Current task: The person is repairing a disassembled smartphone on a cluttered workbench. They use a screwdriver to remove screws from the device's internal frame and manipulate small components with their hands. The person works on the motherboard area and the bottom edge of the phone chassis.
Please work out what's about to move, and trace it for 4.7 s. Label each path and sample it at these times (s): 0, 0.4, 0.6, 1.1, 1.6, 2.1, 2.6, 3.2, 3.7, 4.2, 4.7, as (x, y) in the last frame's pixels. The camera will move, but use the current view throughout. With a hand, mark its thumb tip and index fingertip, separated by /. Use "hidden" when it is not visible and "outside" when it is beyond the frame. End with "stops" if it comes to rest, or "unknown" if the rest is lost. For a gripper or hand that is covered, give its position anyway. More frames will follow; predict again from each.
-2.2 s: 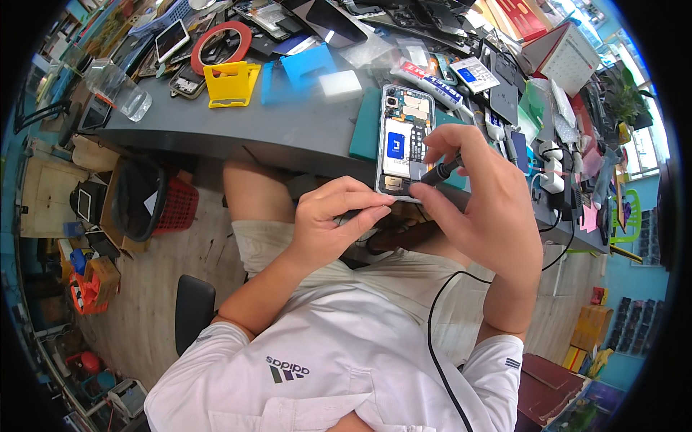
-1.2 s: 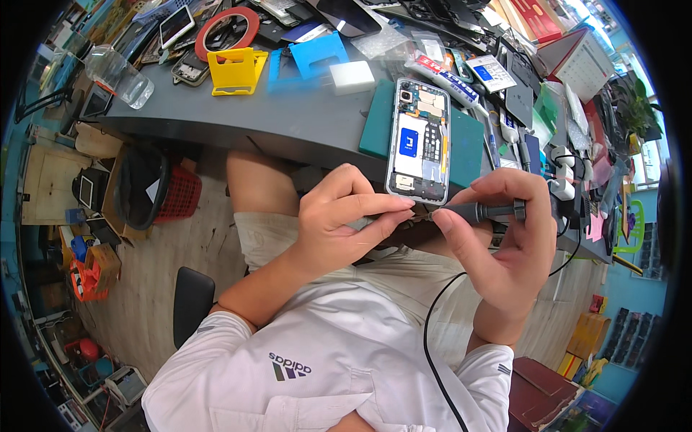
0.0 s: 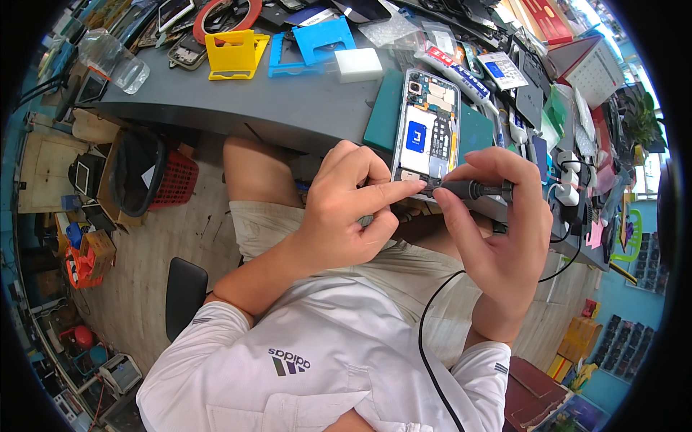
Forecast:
black precision screwdriver: (471, 189) (464, 190) (458, 181) (455, 174) (463, 177) (461, 176) (455, 176) (463, 174) (456, 174) (460, 171) (461, 173)
left hand: (373, 205)/(420, 182) (372, 208)/(420, 181) (353, 176)/(368, 170) (408, 179)/(411, 211) (413, 182)/(413, 210) stops
right hand: (447, 193)/(476, 156) (446, 198)/(466, 159) (446, 192)/(459, 157) (433, 184)/(459, 153) (437, 185)/(463, 159) (432, 178)/(461, 156) (416, 180)/(454, 158) (431, 183)/(463, 161) (422, 182)/(458, 156) (417, 175)/(455, 144) (429, 182)/(462, 154)

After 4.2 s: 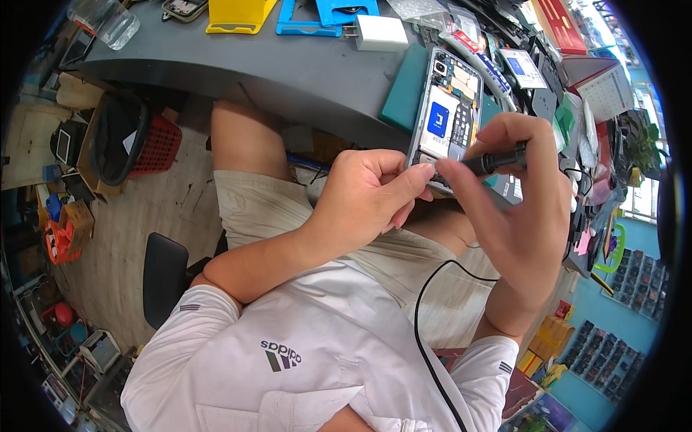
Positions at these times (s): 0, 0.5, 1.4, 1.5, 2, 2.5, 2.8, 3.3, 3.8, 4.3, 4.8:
black precision screwdriver: (484, 164) (483, 166) (484, 163) (486, 164) (588, 150) (577, 133) (584, 138) (512, 178) (503, 184) stops
left hand: (430, 168)/(422, 198) (428, 167)/(421, 198) (426, 166)/(419, 200) (426, 167)/(420, 199) (415, 163)/(411, 197) (391, 147)/(399, 194) (371, 143)/(382, 169) (422, 173)/(429, 136) (418, 166)/(428, 146) (421, 169)/(429, 152) (410, 172)/(407, 128)
right hand: (437, 162)/(483, 135) (446, 171)/(486, 147) (442, 163)/(485, 143) (447, 163)/(486, 144) (566, 124)/(579, 132) (565, 112)/(575, 124) (572, 116)/(583, 128) (484, 175)/(529, 162) (468, 180)/(514, 167) (467, 182)/(513, 167) (471, 177)/(511, 162)

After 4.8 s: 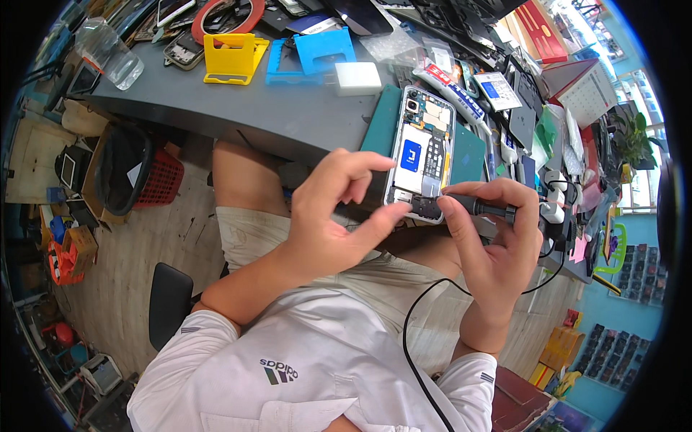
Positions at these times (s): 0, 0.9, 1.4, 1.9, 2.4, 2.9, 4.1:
black precision screwdriver: (474, 205) (457, 195) (461, 180) (454, 185) (456, 179) (457, 184) (452, 189)
left hand: (390, 205)/(383, 166) (399, 192)/(383, 220) stops
right hand: (444, 205)/(480, 186) (433, 203)/(455, 174) (434, 194)/(463, 160) (420, 188)/(454, 157) (426, 187)/(460, 151) (432, 194)/(458, 162) (415, 187)/(454, 166)

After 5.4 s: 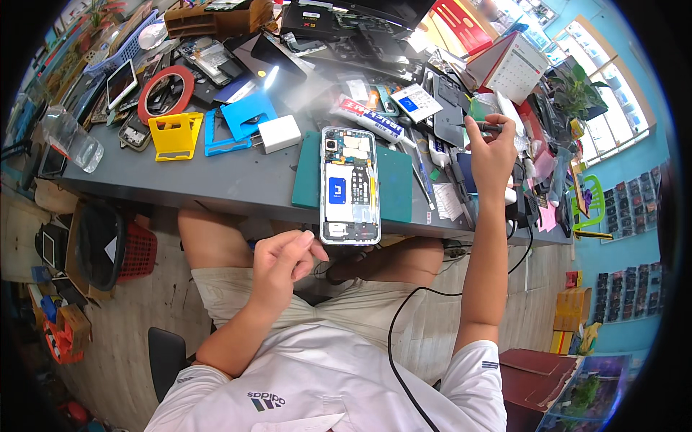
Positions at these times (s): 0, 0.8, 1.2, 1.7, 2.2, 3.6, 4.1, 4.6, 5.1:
black precision screwdriver: (484, 127) (461, 181) (421, 226) (422, 224) (419, 229) (420, 223) (411, 220) stops
left hand: (304, 234)/(319, 259) (331, 236)/(324, 211) (354, 244)/(352, 226) (353, 239)/(351, 230) (355, 242)/(357, 230) (369, 231)/(379, 239) (370, 233)/(381, 240) (371, 232)/(381, 236) (376, 232)/(384, 242)
right hand: (468, 119)/(486, 121) (433, 180)/(467, 159) (392, 231)/(426, 200) (392, 228)/(423, 199) (392, 236)/(425, 205) (396, 229)/(413, 205) (379, 228)/(408, 197) (388, 221)/(413, 197) (378, 228)/(413, 203)

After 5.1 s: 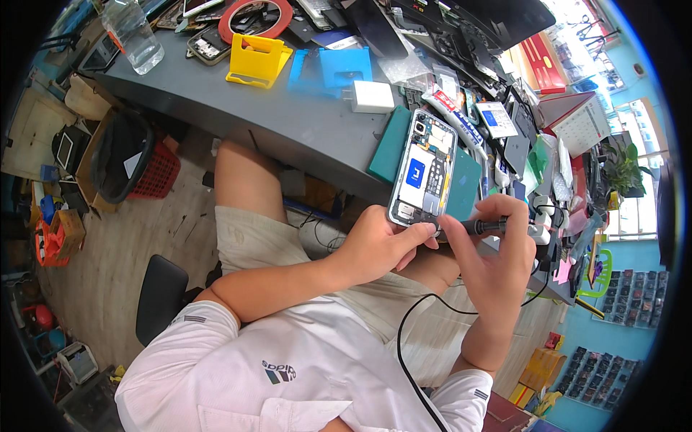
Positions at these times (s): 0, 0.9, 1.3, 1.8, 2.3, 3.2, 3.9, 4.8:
black precision screwdriver: (476, 227) (468, 233) (472, 227) (466, 229) (556, 186) (544, 165) (546, 161) (515, 188)
left hand: (430, 226)/(432, 238) (428, 225)/(429, 240) (424, 226)/(426, 237) (425, 226)/(423, 239) (422, 230)/(426, 236) (352, 235)/(365, 240) (339, 218)/(352, 222) (442, 191)/(454, 164)
right hand: (441, 223)/(481, 211) (436, 230)/(474, 214) (436, 222)/(473, 207) (443, 228)/(474, 215) (539, 173)/(557, 177) (533, 153)/(544, 157) (537, 149)/(548, 154) (498, 183)/(523, 176)

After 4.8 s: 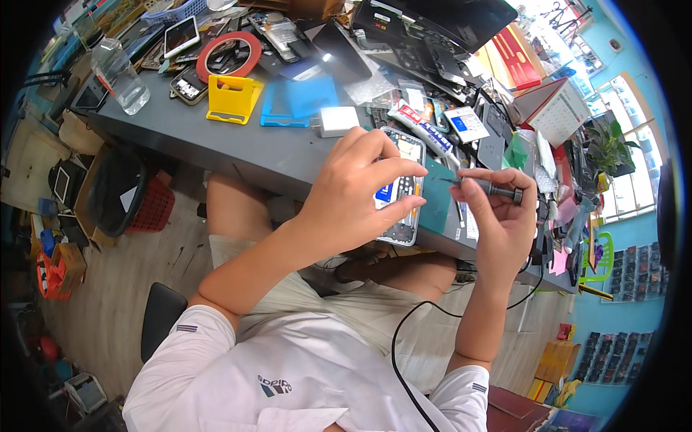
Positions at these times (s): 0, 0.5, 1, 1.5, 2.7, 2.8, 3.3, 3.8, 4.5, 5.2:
black precision screwdriver: (486, 188) (470, 194) (453, 201) (453, 205) (450, 210) (450, 210) (445, 206) (430, 224) (412, 222) (396, 216)
left hand: (413, 202)/(420, 174) (396, 203)/(399, 188) (397, 206)/(399, 191) (397, 209)/(394, 196) (396, 213)/(392, 199) (396, 213)/(393, 200) (396, 218)/(393, 202) (326, 211)/(328, 231) (359, 218)/(359, 239) (360, 215)/(365, 237)

